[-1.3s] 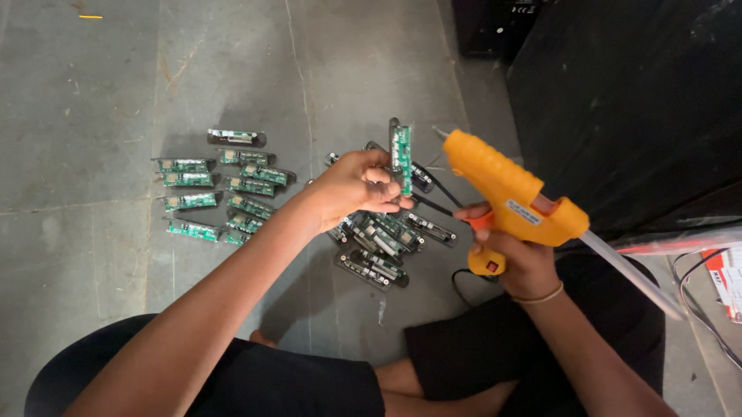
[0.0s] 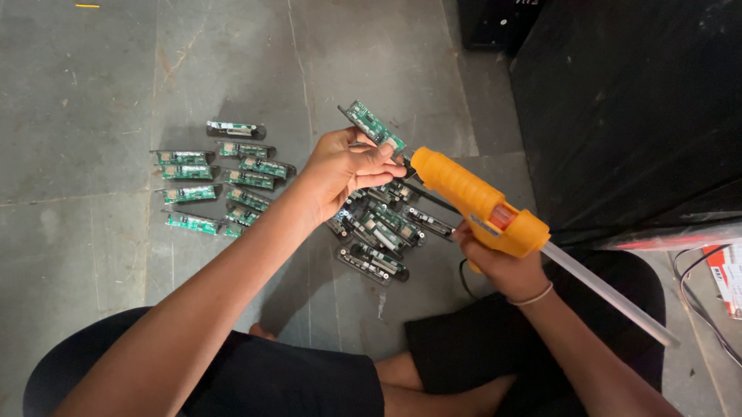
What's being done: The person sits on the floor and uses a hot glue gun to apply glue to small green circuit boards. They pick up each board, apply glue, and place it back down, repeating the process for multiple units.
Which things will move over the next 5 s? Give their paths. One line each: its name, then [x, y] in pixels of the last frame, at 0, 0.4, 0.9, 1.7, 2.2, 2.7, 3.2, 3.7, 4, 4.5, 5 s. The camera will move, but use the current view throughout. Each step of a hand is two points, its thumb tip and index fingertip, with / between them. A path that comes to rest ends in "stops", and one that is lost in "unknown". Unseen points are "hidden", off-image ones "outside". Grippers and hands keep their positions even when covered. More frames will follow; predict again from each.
yellow hot glue gun: [478, 206] [477, 209] [478, 209] [481, 209] [479, 208] [486, 198] [534, 172] [517, 180] [517, 181] [510, 182] [508, 178]
small green circuit board: [374, 130] [373, 128] [373, 127] [373, 128] [374, 128] [361, 114] [268, 131] [282, 221] stops
small green circuit board: hidden hidden hidden hidden hidden hidden [373, 185] [373, 185] [373, 185] [373, 185] [359, 180]
left hand: [388, 146]/[388, 144] [387, 144]/[388, 144] [388, 147]/[387, 141] [384, 155]/[387, 140] [385, 158]/[387, 141] [374, 142]/[376, 125] [247, 149]/[262, 124] [262, 208]/[263, 204] [277, 184]/[272, 171] [329, 199]/[328, 200] [336, 180]/[336, 173]
right hand: [461, 240]/[461, 235] [460, 242]/[464, 235] [462, 245]/[465, 237] [466, 247]/[466, 239] [466, 247]/[467, 235] [469, 238]/[468, 219] [499, 204]/[512, 181] [483, 210]/[497, 186] stops

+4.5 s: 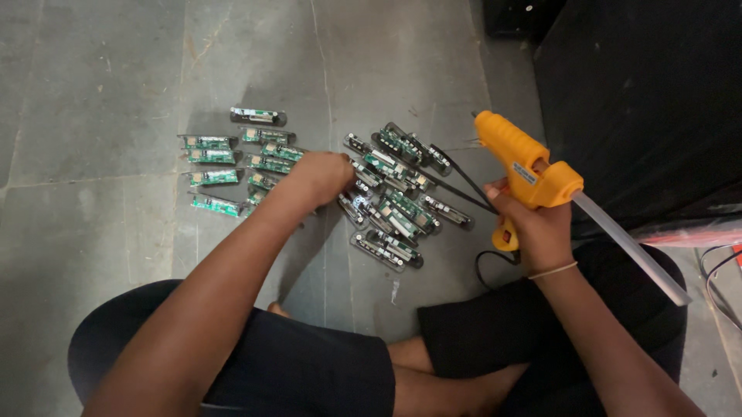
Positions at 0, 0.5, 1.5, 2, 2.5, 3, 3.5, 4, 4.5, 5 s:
yellow hot glue gun: [523, 163] [521, 160] [461, 198] [463, 196] [478, 182] [466, 197] [461, 197] [462, 198] [467, 196] [473, 194]
small green circuit board: [388, 166] [372, 160] [404, 153] [404, 154] [406, 156] stops
left hand: [342, 181]/[341, 182] [349, 159]/[350, 152] [384, 144]/[400, 144] [390, 152]/[402, 143] [394, 147]/[400, 155] [382, 141]/[394, 164] [386, 144]/[391, 169] [386, 145]/[395, 159] [388, 143]/[397, 155] [388, 144]/[395, 161]
right hand: [488, 194]/[504, 172] [489, 193]/[504, 170] [444, 235]/[446, 210] [446, 232]/[451, 208] [470, 212]/[463, 184] [456, 233]/[455, 220] [447, 232]/[454, 226] [449, 235]/[460, 218] [453, 232]/[468, 214] [462, 228]/[472, 216]

